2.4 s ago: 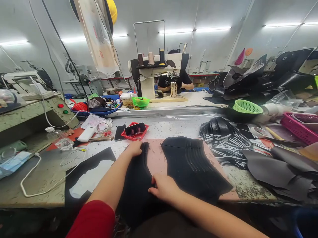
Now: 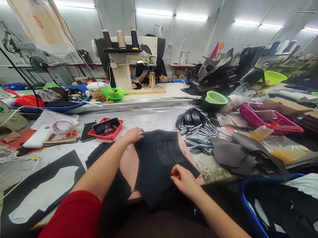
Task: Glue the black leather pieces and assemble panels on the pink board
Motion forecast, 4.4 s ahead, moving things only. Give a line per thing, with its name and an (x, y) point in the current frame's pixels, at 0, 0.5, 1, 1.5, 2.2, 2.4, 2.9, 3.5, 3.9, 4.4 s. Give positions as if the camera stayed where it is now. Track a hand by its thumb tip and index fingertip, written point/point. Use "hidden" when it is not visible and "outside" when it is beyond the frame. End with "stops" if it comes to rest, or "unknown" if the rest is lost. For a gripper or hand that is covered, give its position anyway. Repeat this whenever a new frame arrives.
black leather panel: (153, 167) (146, 162) (146, 162) (146, 162) (146, 162) (146, 162) hidden hidden hidden hidden
black leather panel: (113, 188) (103, 190) (93, 195) (92, 195) (63, 198) (77, 196) (145, 169) (146, 168) (145, 170) (146, 171)
left hand: (142, 136)/(143, 132) (107, 154)/(115, 146) (105, 152)/(110, 147) (111, 151)/(112, 147) (76, 141)/(79, 139) (104, 133)/(105, 132) (151, 138)/(150, 135) (151, 135)/(150, 132) (149, 134)/(147, 133) (150, 134)/(147, 133)
right hand: (174, 177)/(174, 176) (133, 192)/(131, 187) (113, 197)/(119, 191) (115, 199)/(117, 181) (104, 203)/(108, 190) (112, 206)/(117, 201) (164, 174)/(167, 185) (164, 175)/(167, 182) (164, 177)/(166, 186) (163, 178)/(167, 187)

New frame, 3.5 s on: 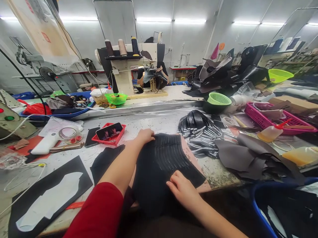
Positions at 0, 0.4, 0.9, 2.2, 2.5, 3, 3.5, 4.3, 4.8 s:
black leather panel: (150, 173) (149, 175) (149, 176) (148, 167) (142, 176) (142, 176) (142, 176) hidden hidden
black leather panel: (103, 164) (103, 164) (103, 164) (103, 164) (103, 164) (106, 198) (103, 196) (135, 185) (140, 180)
left hand: (154, 138)/(153, 136) (152, 137)/(150, 136) (153, 138)/(150, 137) (159, 184)/(160, 165) (121, 155)/(122, 149) (113, 156)/(119, 150) (109, 150)/(110, 152) (147, 141)/(144, 139) (148, 140)/(146, 138)
right hand: (169, 180)/(172, 188) (169, 182)/(171, 192) (168, 183)/(172, 193) (177, 183)/(174, 182) (172, 182)/(169, 183) (124, 208)/(122, 201) (124, 204)/(120, 192) (162, 188)/(162, 187) (161, 185)/(162, 184)

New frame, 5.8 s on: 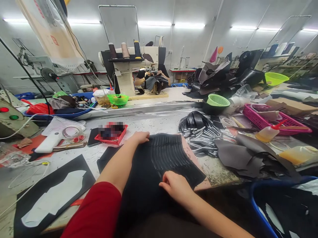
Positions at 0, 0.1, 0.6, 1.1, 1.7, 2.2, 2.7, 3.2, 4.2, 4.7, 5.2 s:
black leather panel: (143, 177) (143, 177) (136, 176) (136, 176) (136, 176) hidden hidden hidden hidden hidden hidden
black leather panel: (105, 160) (105, 160) (105, 160) (109, 196) (85, 203) (137, 179) (125, 180) (132, 181) (126, 176) (127, 180) (130, 179)
left hand: (148, 140)/(146, 137) (149, 140)/(146, 137) (123, 143)/(124, 142) (115, 157)/(118, 153) (78, 145)/(85, 143) (144, 140)/(143, 139) (137, 135)/(137, 132) (140, 145)/(141, 141) (126, 135)/(125, 133) (138, 144)/(136, 142) (141, 144)/(142, 141)
right hand: (161, 183)/(164, 184) (161, 184)/(164, 184) (160, 180)/(164, 184) (133, 202)/(127, 195) outside/(106, 229) (156, 185)/(158, 187) (145, 196)/(152, 205) (151, 193)/(153, 193) (140, 194)/(145, 200) (144, 188)/(148, 192) (151, 190)/(149, 188)

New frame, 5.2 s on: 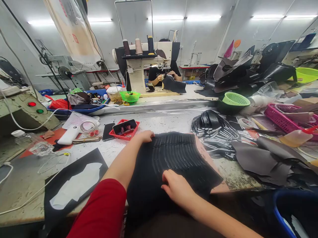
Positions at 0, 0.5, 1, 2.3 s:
right hand: (165, 186)/(164, 184) (167, 185)/(165, 184) (168, 186)/(166, 181) (169, 179)/(171, 176)

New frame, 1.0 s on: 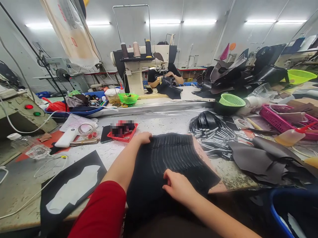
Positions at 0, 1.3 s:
right hand: (166, 187)/(165, 182) (168, 180)/(169, 177)

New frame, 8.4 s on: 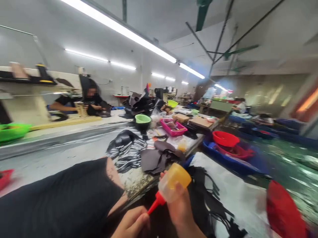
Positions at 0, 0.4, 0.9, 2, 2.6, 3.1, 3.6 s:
glue squeeze bottle with red nozzle: (173, 184) (165, 202) (92, 231) outside (110, 198) (115, 193) (128, 182)
right hand: (177, 182)/(168, 169) (168, 203)/(169, 176) (91, 227)/(99, 197) unknown

